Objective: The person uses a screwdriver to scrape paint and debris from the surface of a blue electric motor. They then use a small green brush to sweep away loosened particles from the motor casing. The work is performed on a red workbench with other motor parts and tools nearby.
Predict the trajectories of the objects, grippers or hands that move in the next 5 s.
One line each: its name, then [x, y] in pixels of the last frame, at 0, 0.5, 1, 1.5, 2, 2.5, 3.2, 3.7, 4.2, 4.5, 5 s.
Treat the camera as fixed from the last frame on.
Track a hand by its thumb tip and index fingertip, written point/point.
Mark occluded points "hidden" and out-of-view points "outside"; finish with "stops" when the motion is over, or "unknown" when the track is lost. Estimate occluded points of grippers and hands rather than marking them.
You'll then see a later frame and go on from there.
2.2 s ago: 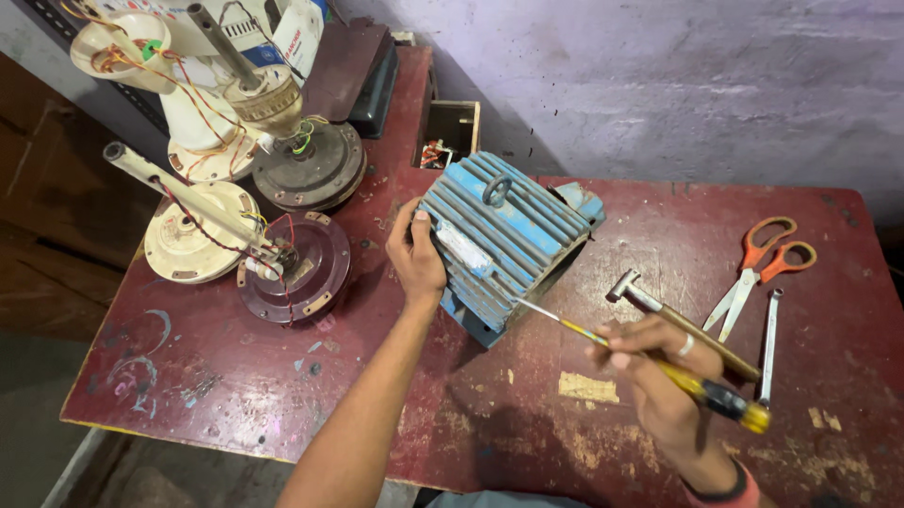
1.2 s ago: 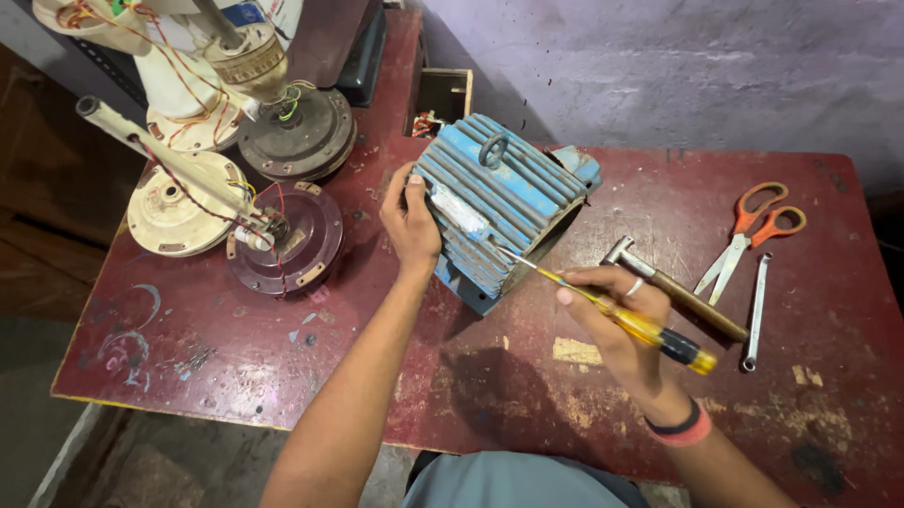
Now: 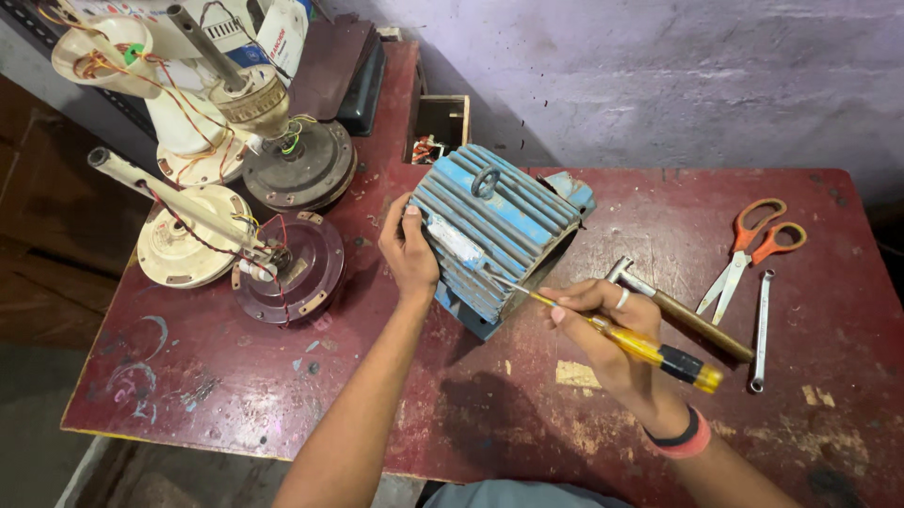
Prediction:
yellow-handled screwdriver with black tape: [621, 336] [636, 349] [621, 341] [619, 340] [632, 351] [597, 339] [594, 345] [611, 358] [617, 332] [614, 333] [629, 346]
right hand: [570, 317]/[568, 315] [571, 320]/[571, 318] [565, 316]/[565, 316] [562, 314]/[559, 316] [565, 313]/[563, 311] [554, 315]/[555, 317] [549, 316]/[552, 320] [553, 318]/[552, 317] [563, 310]/[562, 313] stops

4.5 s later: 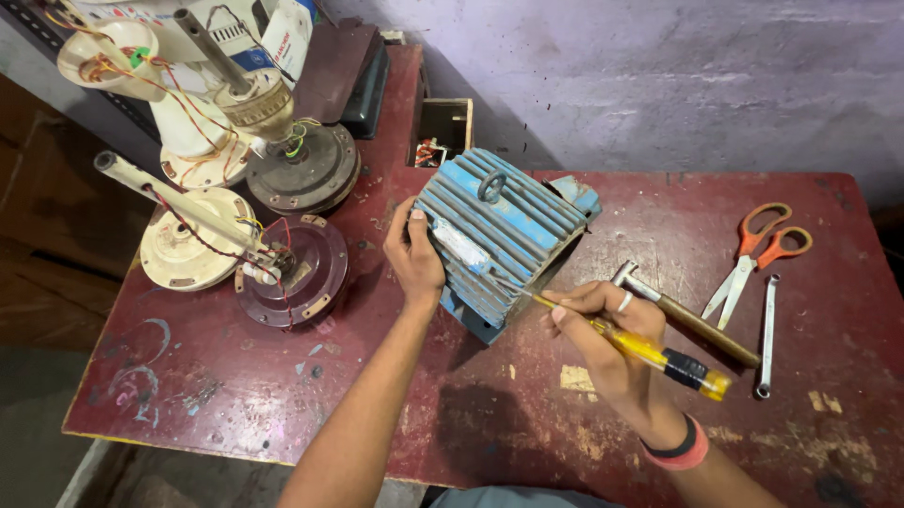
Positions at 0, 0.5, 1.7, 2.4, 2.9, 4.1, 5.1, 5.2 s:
yellow-handled screwdriver with black tape: [623, 339] [639, 352] [615, 376] [631, 353] [634, 362] [607, 376] [623, 359] [641, 350]
right hand: [570, 315]/[570, 320] [569, 317]/[566, 316] [563, 332]/[569, 338] [574, 321]/[573, 318] [561, 326]/[562, 321] [563, 347]/[574, 343] [573, 326]/[575, 333] [580, 318]/[580, 325]

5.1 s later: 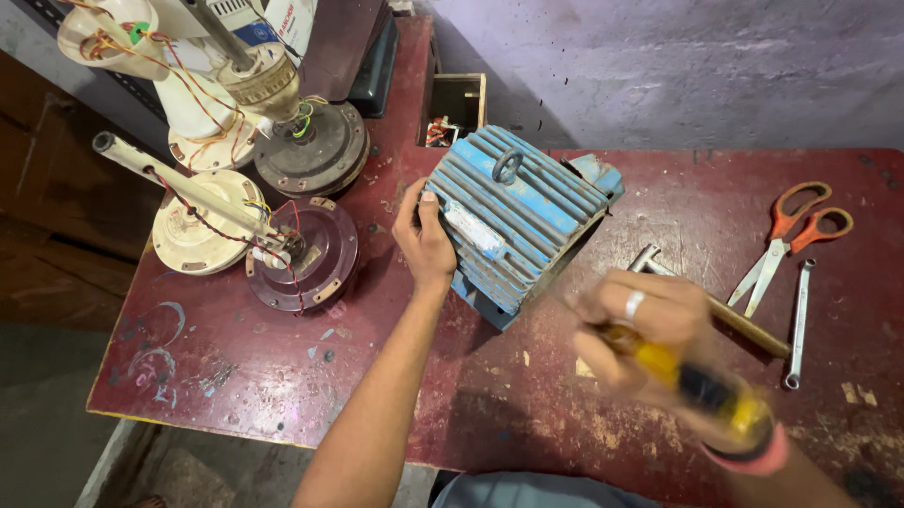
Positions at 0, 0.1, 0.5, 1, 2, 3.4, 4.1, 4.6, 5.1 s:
yellow-handled screwdriver with black tape: [643, 353] [663, 344] [661, 362] [655, 369] [631, 350] [644, 322] [655, 361] [654, 358] [652, 339]
right hand: [588, 316]/[591, 324] [596, 308]/[596, 316] [589, 316]/[595, 326] [595, 325]/[603, 330] [582, 320]/[586, 318] [590, 296]/[594, 297] [587, 329]/[592, 326] [584, 306]/[587, 308] [575, 297]/[587, 305]

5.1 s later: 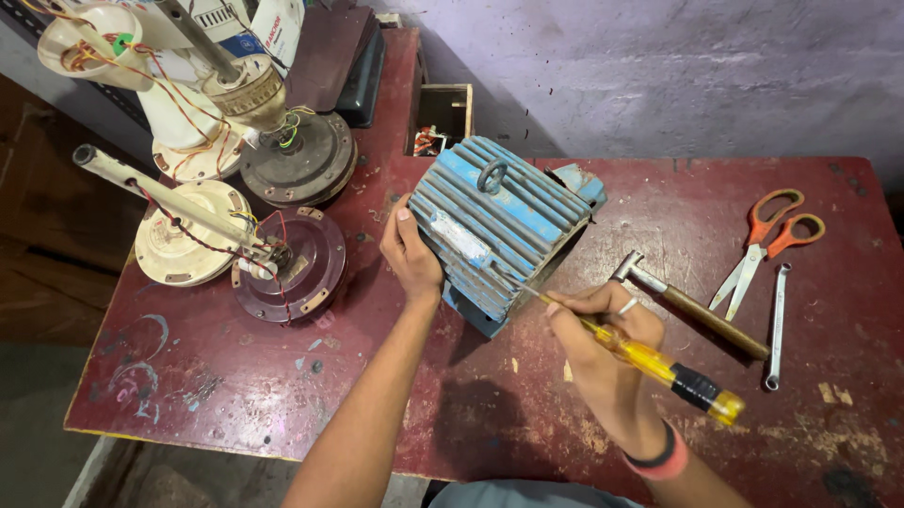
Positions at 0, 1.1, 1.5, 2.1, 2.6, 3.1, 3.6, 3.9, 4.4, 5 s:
yellow-handled screwdriver with black tape: [627, 349] [577, 380] [596, 322] [603, 358] [639, 355] [636, 346] [637, 359] [617, 344] [646, 357] [626, 333]
right hand: [554, 308]/[565, 315] [528, 312]/[542, 321] [533, 300]/[529, 284] [542, 312]/[539, 302] [559, 307]/[552, 305] [565, 309]/[561, 307] [559, 318]/[552, 312] [553, 309]/[545, 302] [560, 305]/[551, 302] [554, 300]/[548, 297]

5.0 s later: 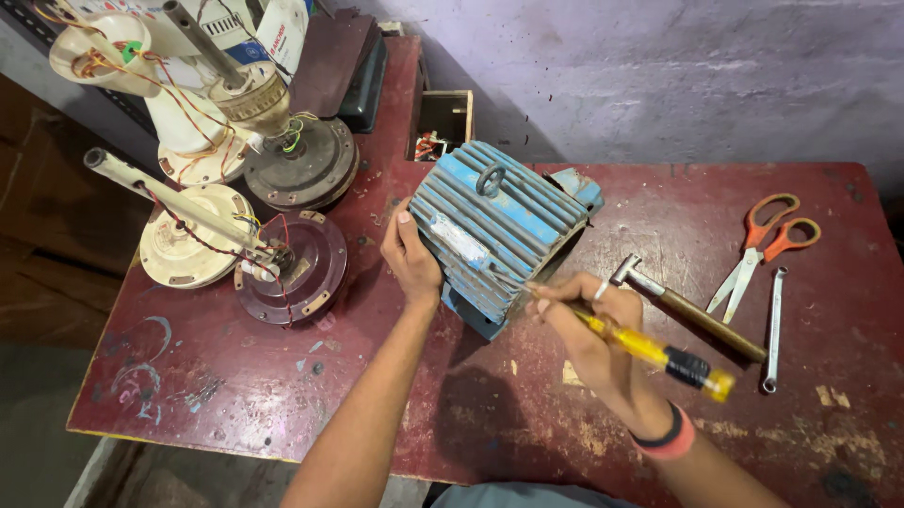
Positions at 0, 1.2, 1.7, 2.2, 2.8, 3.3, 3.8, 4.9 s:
yellow-handled screwdriver with black tape: [621, 336] [775, 380] [750, 353] [643, 356] [482, 287] [502, 257] [468, 265] [463, 276]
left hand: [402, 213]/[418, 199] [409, 211]/[420, 197] [410, 211]/[424, 201] [411, 212]/[426, 200] [423, 213]/[434, 202] [423, 215]/[442, 206] [422, 215]/[441, 221] [415, 214]/[434, 225]
right hand: [550, 303]/[544, 301] [709, 348]/[703, 347] [711, 340]/[712, 352] [581, 319]/[584, 318] [448, 254]/[444, 237] [456, 233]/[457, 232] [436, 248]/[440, 243] [433, 252]/[436, 242]

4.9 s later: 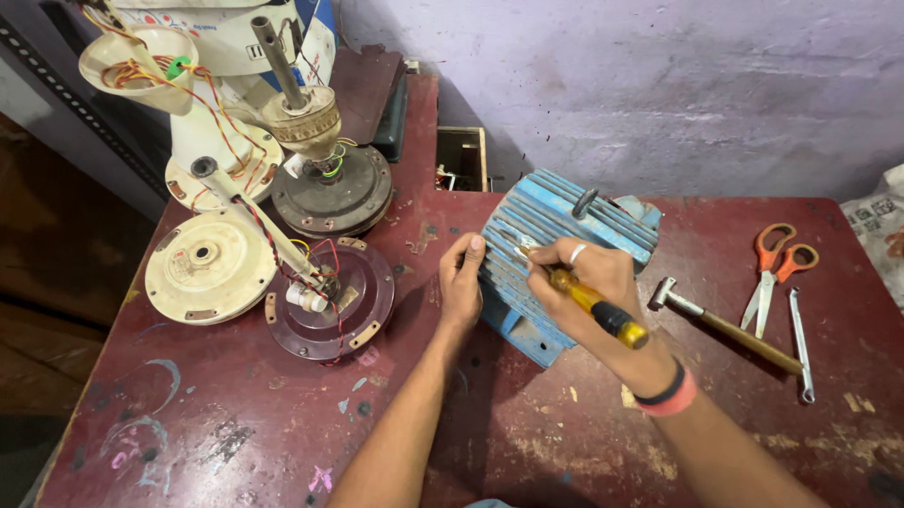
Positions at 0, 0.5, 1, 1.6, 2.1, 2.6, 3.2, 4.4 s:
yellow-handled screwdriver with black tape: [576, 291] [618, 259] [594, 263] [543, 167] [491, 122] [476, 112] [467, 128] [455, 137]
left hand: [477, 237]/[491, 249] [478, 238]/[491, 253] [479, 240]/[490, 256] [482, 254]/[481, 252] [474, 267]/[464, 267] stops
right hand: [540, 268]/[544, 258] [566, 242]/[564, 245] [549, 248]/[551, 246] [526, 207]/[531, 196] [496, 178]/[493, 173] [488, 164]/[487, 161] [480, 177]/[480, 171] [480, 192]/[478, 186]

